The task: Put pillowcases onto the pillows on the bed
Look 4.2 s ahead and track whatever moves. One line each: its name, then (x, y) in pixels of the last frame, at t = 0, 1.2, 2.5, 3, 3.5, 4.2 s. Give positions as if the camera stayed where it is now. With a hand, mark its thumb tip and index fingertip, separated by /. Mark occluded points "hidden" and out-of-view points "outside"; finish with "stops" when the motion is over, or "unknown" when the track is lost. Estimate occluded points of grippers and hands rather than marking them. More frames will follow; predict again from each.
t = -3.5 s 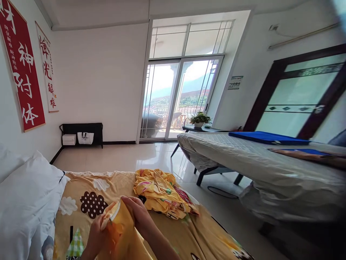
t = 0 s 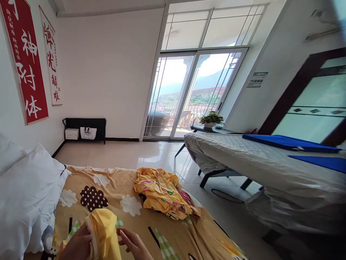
yellow pillowcase with carrot print: (104, 234) (110, 228) (104, 242) (110, 239) (100, 233) (119, 240)
left hand: (92, 236)/(98, 223) (106, 235)/(103, 226) (94, 244)/(103, 225) (86, 239)/(91, 230) (91, 233)/(95, 216) (101, 248)/(99, 243)
right hand: (121, 229)/(115, 228) (115, 234)/(116, 244) (119, 252)/(109, 218) (127, 216)/(123, 215) (107, 239)/(110, 248) (134, 209)/(130, 211)

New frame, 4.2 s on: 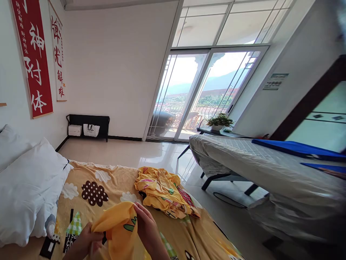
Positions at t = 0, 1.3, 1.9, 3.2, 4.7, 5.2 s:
yellow pillowcase with carrot print: (120, 230) (127, 222) (128, 238) (111, 221) (108, 196) (112, 201)
left hand: (103, 236)/(101, 232) (94, 257)/(92, 250) (118, 239)/(120, 206) (83, 197)/(80, 205) (59, 141)/(56, 146) (52, 153)/(40, 162)
right hand: (136, 203)/(133, 204) (160, 187)/(156, 187) (129, 218)/(130, 227) (151, 198)/(145, 201) unknown

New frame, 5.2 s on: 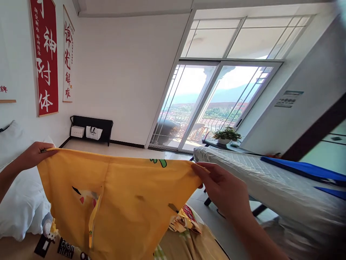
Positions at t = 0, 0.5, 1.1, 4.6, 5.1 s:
yellow pillowcase with carrot print: (114, 202) (104, 222) (97, 213) (105, 208) (108, 212)
left hand: (59, 149)/(46, 157) (103, 177)/(105, 164) (105, 145)/(93, 154) (83, 196)/(82, 190) (82, 194)/(82, 186)

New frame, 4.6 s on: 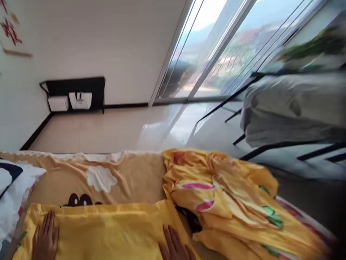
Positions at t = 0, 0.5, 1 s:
yellow pillowcase with carrot print: (105, 237) (111, 253) (107, 255)
right hand: (161, 242)/(161, 222) (163, 239)/(165, 222) (100, 224)/(98, 208)

